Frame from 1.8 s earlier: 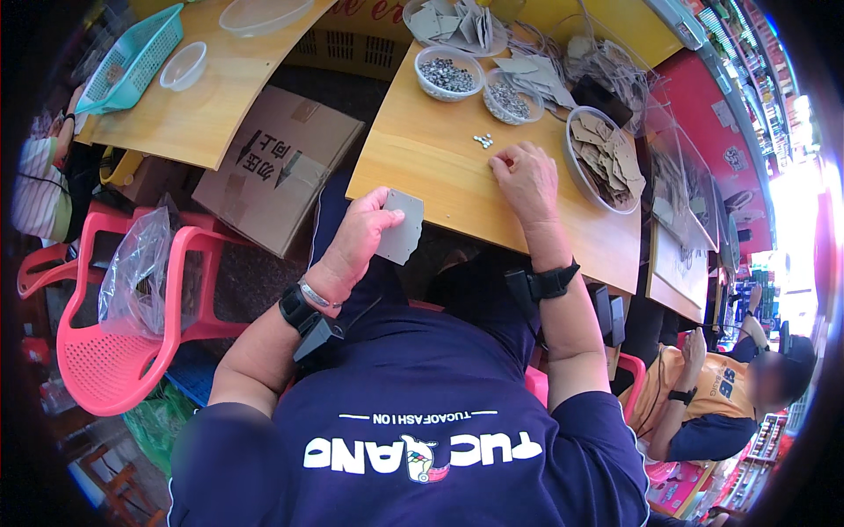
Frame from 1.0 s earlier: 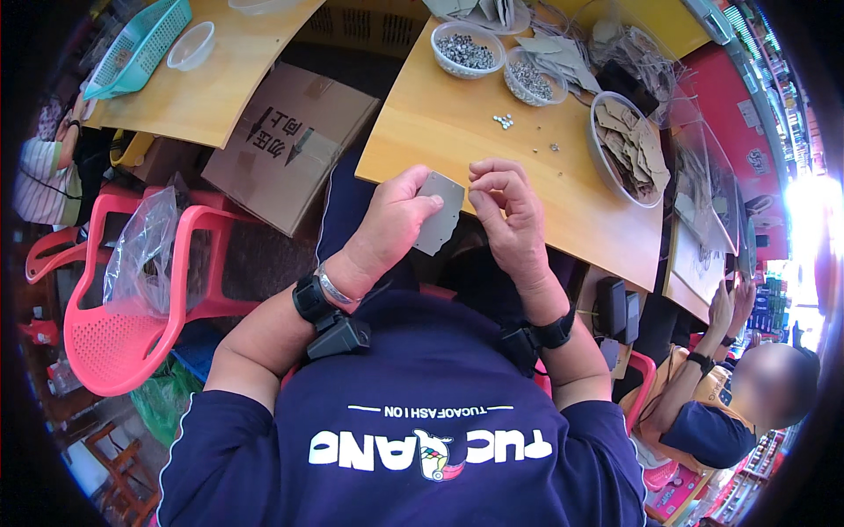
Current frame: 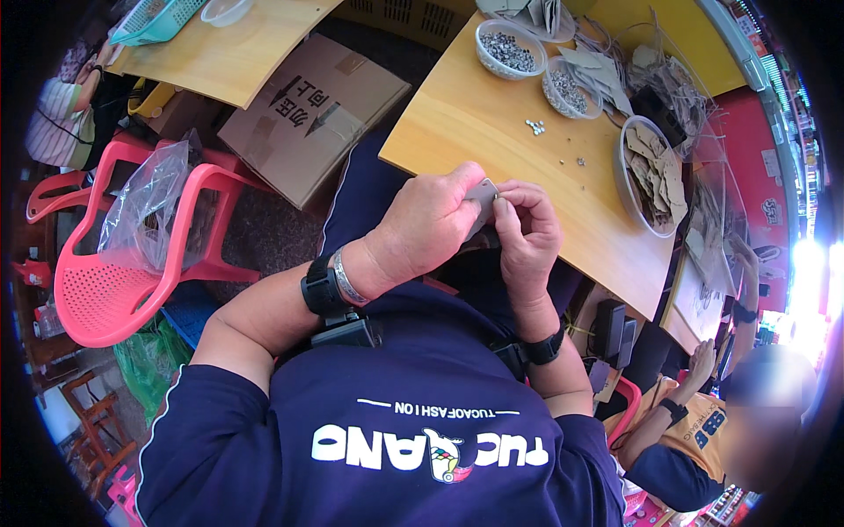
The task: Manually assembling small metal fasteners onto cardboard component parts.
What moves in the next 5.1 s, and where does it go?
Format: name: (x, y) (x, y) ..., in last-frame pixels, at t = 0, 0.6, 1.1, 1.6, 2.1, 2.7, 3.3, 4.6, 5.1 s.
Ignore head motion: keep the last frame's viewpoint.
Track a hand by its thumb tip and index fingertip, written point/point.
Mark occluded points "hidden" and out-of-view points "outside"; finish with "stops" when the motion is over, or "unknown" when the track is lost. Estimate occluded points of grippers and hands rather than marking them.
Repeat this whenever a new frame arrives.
grey and brown cardboard piece with holes: (476, 209) (471, 216) (466, 213) (451, 217) (431, 246) (446, 238) (500, 189) (511, 176) (508, 204)
left hand: (478, 199)/(470, 196) (471, 205)/(467, 202) (469, 205)/(474, 197) (456, 205)/(465, 198) (432, 230)/(444, 222) (453, 226)/(464, 216) (506, 179)/(513, 177) unknown
right hand: (496, 203)/(500, 198) (491, 202)/(502, 196) (494, 196)/(493, 189) (478, 200)/(472, 191) (462, 230)/(457, 215) (467, 214)/(466, 207) (524, 179)/(524, 181) (538, 176)/(536, 176) (532, 200)/(531, 200)

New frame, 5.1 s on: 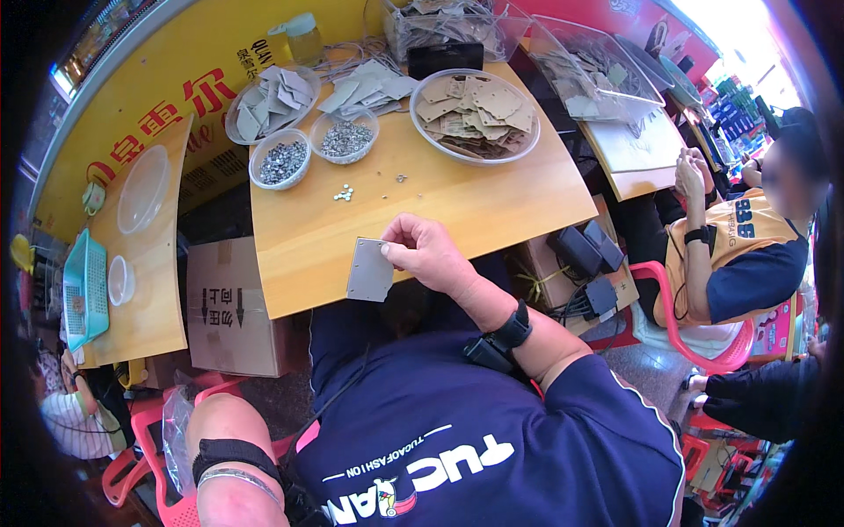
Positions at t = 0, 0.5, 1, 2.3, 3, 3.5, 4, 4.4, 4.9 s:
grey and brown cardboard piece with holes: (371, 270) (358, 274) (373, 279) (375, 281) (355, 277) (370, 298) (360, 282) (338, 266) (336, 267)
right hand: (384, 250)/(386, 249) (367, 259)/(370, 253) (386, 262)/(387, 260) (388, 263)/(390, 259) (362, 251)/(365, 246) (372, 275)/(371, 267) (373, 247)/(375, 243) (385, 170)/(390, 167) (391, 169)/(395, 167)

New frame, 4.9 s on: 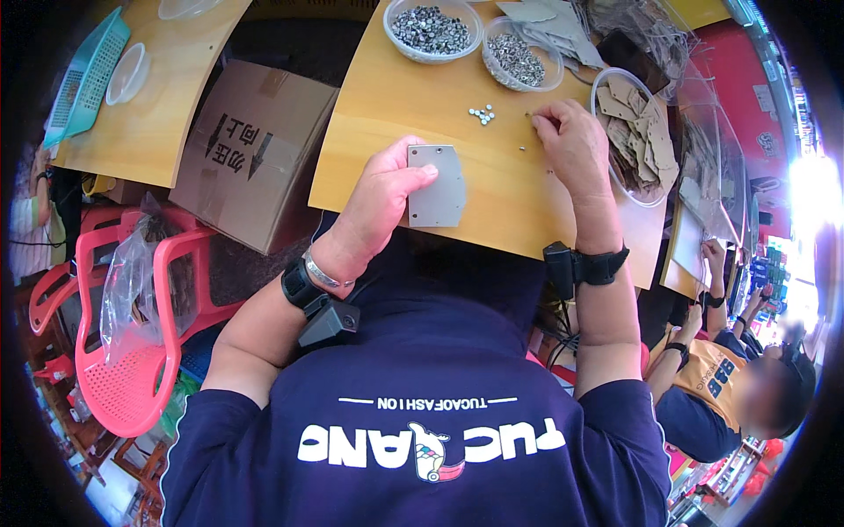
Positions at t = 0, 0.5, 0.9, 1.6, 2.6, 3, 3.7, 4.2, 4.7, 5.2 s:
grey and brown cardboard piece with holes: (435, 186) (436, 182) (439, 183) (460, 221) (454, 221) (445, 215) (448, 208) (430, 200) (414, 193) (422, 184)
small metal rivet: (439, 150) (438, 145) (443, 148) (472, 183) hidden hidden hidden hidden hidden hidden
small metal rivet: (530, 115) (526, 111) (517, 139) (488, 225) hidden hidden hidden hidden hidden hidden
left hand: (432, 166)/(441, 158) (431, 164)/(440, 156) (437, 166)/(446, 156) (461, 205)/(471, 193) (453, 212)/(462, 201) (442, 201)/(451, 193) (446, 202)/(454, 188) (433, 200)/(446, 179) (419, 189)/(428, 170) (425, 180)/(435, 159)
right hand: (539, 120)/(541, 119) (531, 110)/(535, 110) (526, 132)/(530, 129) (484, 218)/(496, 213) (478, 211)/(475, 205) (464, 201)/(464, 199) (460, 198)/(459, 196) (486, 193)/(485, 187) (556, 165)/(559, 169) (560, 166)/(566, 169)

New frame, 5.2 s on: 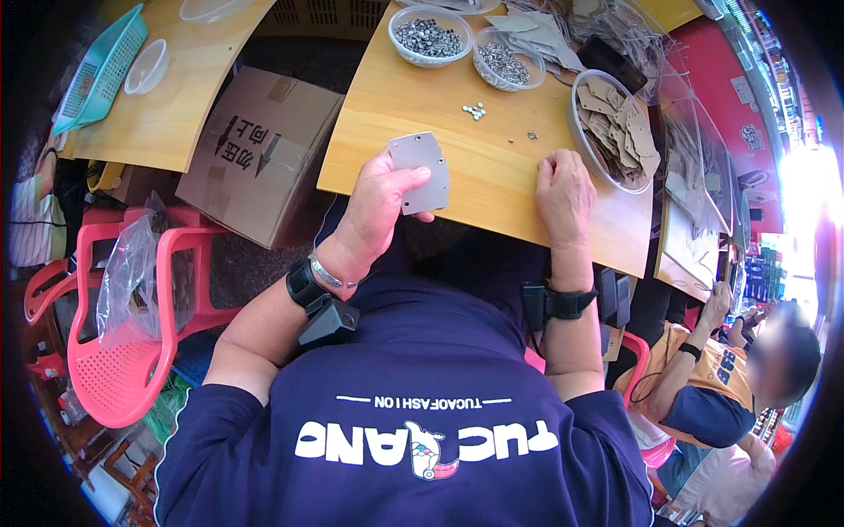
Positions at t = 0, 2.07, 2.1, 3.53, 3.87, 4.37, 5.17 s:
grey and brown cardboard piece with holes: (419, 173) (446, 173) (447, 172) (452, 176) stops
left hand: (423, 167)/(431, 152) (447, 170)/(455, 154) (446, 170)/(455, 155) (452, 174)/(462, 155) stops
right hand: (546, 162)/(551, 165) (474, 189)/(479, 184) (474, 190)/(479, 186) (477, 194)/(481, 192) (477, 190)/(483, 189) stops

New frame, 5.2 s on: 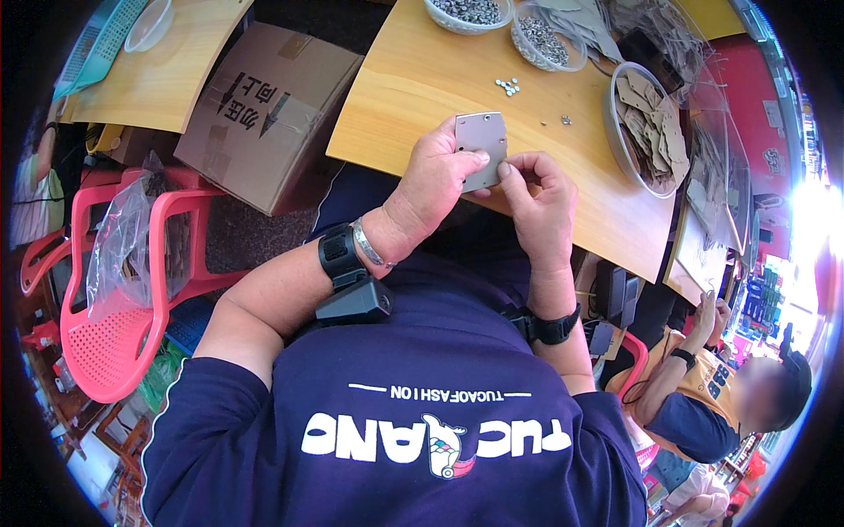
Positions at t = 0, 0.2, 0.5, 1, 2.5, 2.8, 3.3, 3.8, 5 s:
grey and brown cardboard piece with holes: (481, 152) (482, 151) (477, 150) (477, 149) (475, 168) stops
silver rivet cap: hidden hidden hidden hidden hidden hidden hidden (512, 85) (470, 136)
left hand: (483, 152)/(493, 128) (484, 151)/(493, 129) (480, 150)/(490, 129) (480, 150)/(492, 130) (458, 203)/(471, 154) (457, 198)/(474, 148) unknown
right hand: (504, 168)/(509, 169) (504, 166)/(508, 161) (501, 167)/(504, 158) (496, 163)/(500, 158) (509, 165)/(496, 146) (498, 163)/(488, 144) (526, 108)/(524, 103) (519, 91)/(522, 90) (481, 138)/(484, 135)

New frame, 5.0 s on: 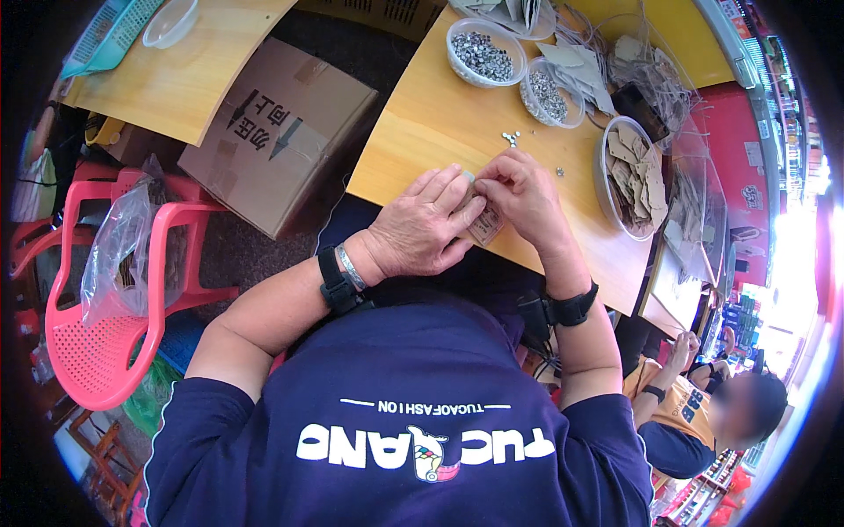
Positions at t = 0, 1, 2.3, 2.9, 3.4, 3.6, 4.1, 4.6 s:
right hand: (484, 186)/(486, 182) (483, 184)/(488, 181) (484, 187)/(484, 182) (485, 185)/(487, 181) (484, 187)/(489, 184) (491, 189)/(492, 185) (529, 150)/(530, 146) (512, 150)/(520, 152)

